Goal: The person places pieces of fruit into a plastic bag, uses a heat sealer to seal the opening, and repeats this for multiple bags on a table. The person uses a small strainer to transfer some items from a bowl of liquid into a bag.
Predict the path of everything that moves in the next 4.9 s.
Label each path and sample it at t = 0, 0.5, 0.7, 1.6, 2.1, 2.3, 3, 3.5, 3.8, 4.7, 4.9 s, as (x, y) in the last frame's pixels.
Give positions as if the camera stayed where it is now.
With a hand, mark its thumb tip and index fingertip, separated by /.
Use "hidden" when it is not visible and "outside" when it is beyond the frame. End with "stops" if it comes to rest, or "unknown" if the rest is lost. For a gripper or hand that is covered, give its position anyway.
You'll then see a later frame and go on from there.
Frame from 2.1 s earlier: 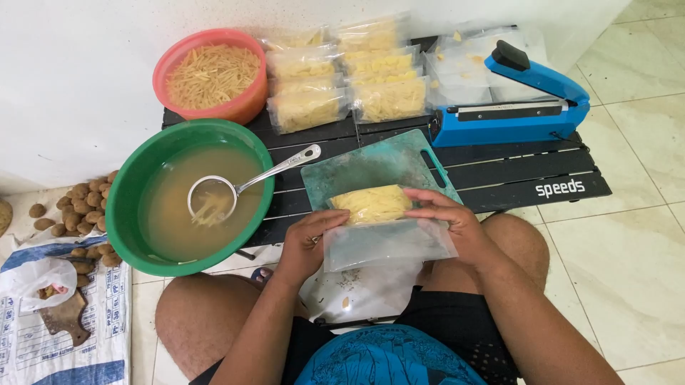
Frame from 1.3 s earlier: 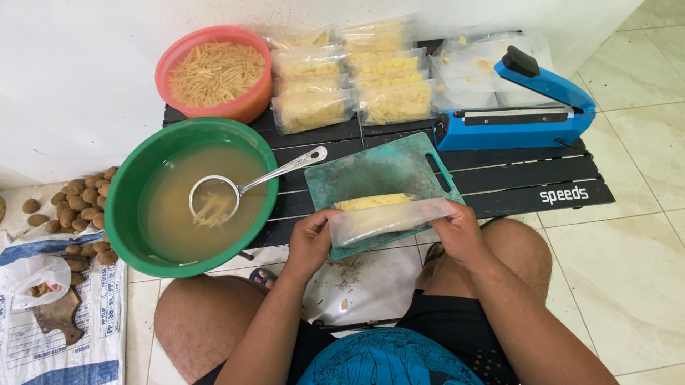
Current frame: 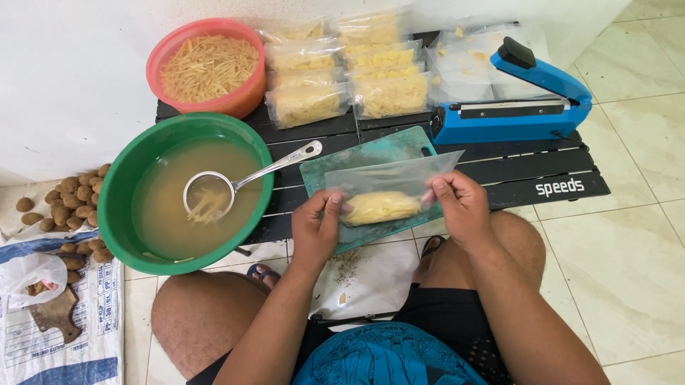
clear plastic bag of yellow strips: (382, 199) (403, 189) (393, 192) (472, 165) (490, 139) (501, 136) (496, 129) (511, 127) (538, 119) (549, 112) (544, 114)
left hand: (334, 193)/(348, 196) (347, 185)/(357, 185) (333, 183)/(345, 183) (408, 161)/(417, 169) (419, 129)/(426, 135) (426, 126)/(434, 135) (408, 133)/(415, 139) (415, 134)/(423, 141) (448, 99)/(447, 117) (462, 111)/(456, 124) (459, 116)/(459, 124)
right hand: (431, 178)/(424, 187) (450, 166)/(437, 179) (436, 165)/(426, 177) (503, 129)/(497, 138) (509, 133)/(503, 134) (521, 129)/(513, 135) (495, 115)/(493, 127) (504, 114)/(500, 125) (538, 110)/(531, 120) (554, 112)/(544, 118) (552, 111)/(543, 118)

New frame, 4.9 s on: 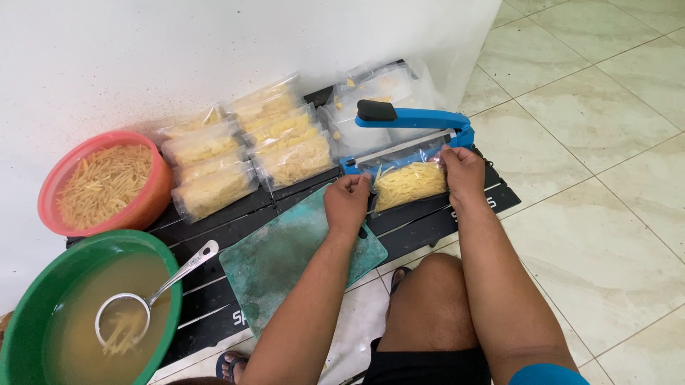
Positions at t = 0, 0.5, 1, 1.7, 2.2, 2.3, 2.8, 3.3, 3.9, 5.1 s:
clear plastic bag of yellow strips: (408, 180) (406, 180) (413, 179) (414, 182) (412, 183) (411, 183) (407, 202) stops
blue heat sealer: (410, 142) (410, 142) (410, 142) (410, 142) (410, 142) (410, 142) (413, 145) (409, 153) (407, 155) (412, 161)
left hand: (360, 176)/(365, 182) (353, 173)/(359, 184) (385, 190)/(381, 163) (375, 178)/(367, 158) (369, 171)/(362, 158) (368, 170)/(362, 157) (362, 173)/(364, 157) (354, 174)/(347, 150) (357, 179)/(357, 145) (219, 371)/(217, 352)
right hand: (446, 149)/(441, 157) (444, 150)/(439, 157) (444, 148)/(443, 157) (448, 147)/(444, 157) (447, 149)/(447, 157) (444, 150)/(451, 153) (466, 125)/(451, 107) (419, 144)/(400, 127) (411, 157)/(394, 141) (359, 176)/(356, 143)

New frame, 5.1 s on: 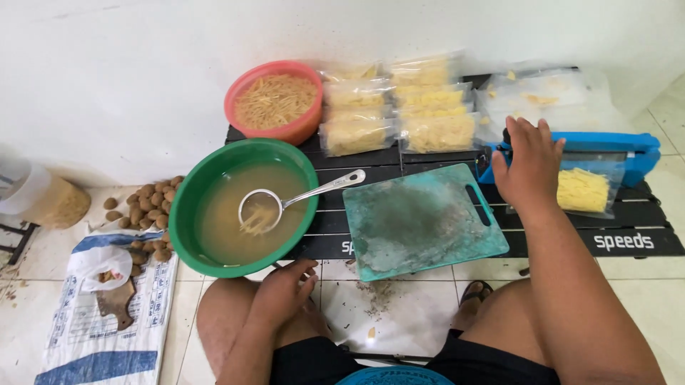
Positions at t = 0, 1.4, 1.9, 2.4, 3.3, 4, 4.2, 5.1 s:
left hand: (313, 281)/(314, 267) (363, 284)/(364, 242) (362, 279)/(359, 239) (361, 278)/(359, 240) (366, 272)/(361, 239) (363, 272)/(357, 238) (359, 274)/(355, 237) (356, 272)/(353, 235)
right hand: (498, 156)/(511, 121) (488, 165)/(507, 129) (486, 164)/(506, 125) (481, 171)/(506, 130) (484, 158)/(505, 126) (483, 156)/(503, 126) (483, 156)/(503, 126) (524, 156)/(502, 129)

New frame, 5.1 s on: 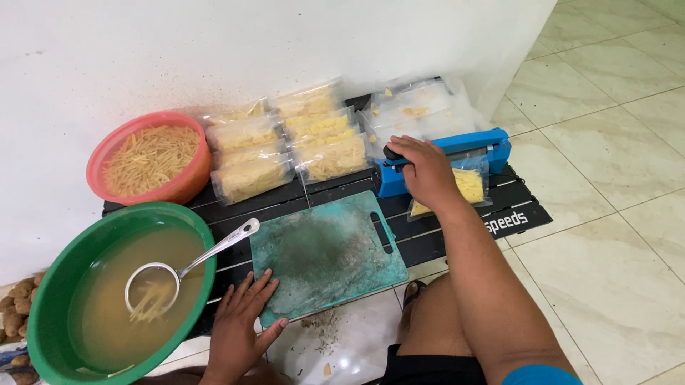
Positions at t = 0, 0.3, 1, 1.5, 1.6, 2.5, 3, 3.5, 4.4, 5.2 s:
clear plastic bag of yellow strips: (467, 184) (467, 184) (467, 184) (467, 184) (467, 184) (467, 184) (467, 184) (448, 185) stops
left hand: (286, 321)/(275, 282) (288, 321)/(276, 283) (289, 320)/(277, 282) (288, 320)/(277, 281) (290, 320)/(277, 282) (377, 236)/(382, 199) (394, 171)/(402, 141) (394, 176)/(403, 143) (391, 180)/(400, 143) (390, 181)/(399, 144)
right hand: (412, 167)/(389, 146) (405, 168)/(388, 143) (389, 167)/(387, 144) (390, 166)/(387, 145) (391, 167)/(387, 145) (401, 160)/(396, 144) (480, 146)/(483, 146) (458, 175)/(471, 177) (460, 166)/(463, 173) (462, 165)/(462, 169)

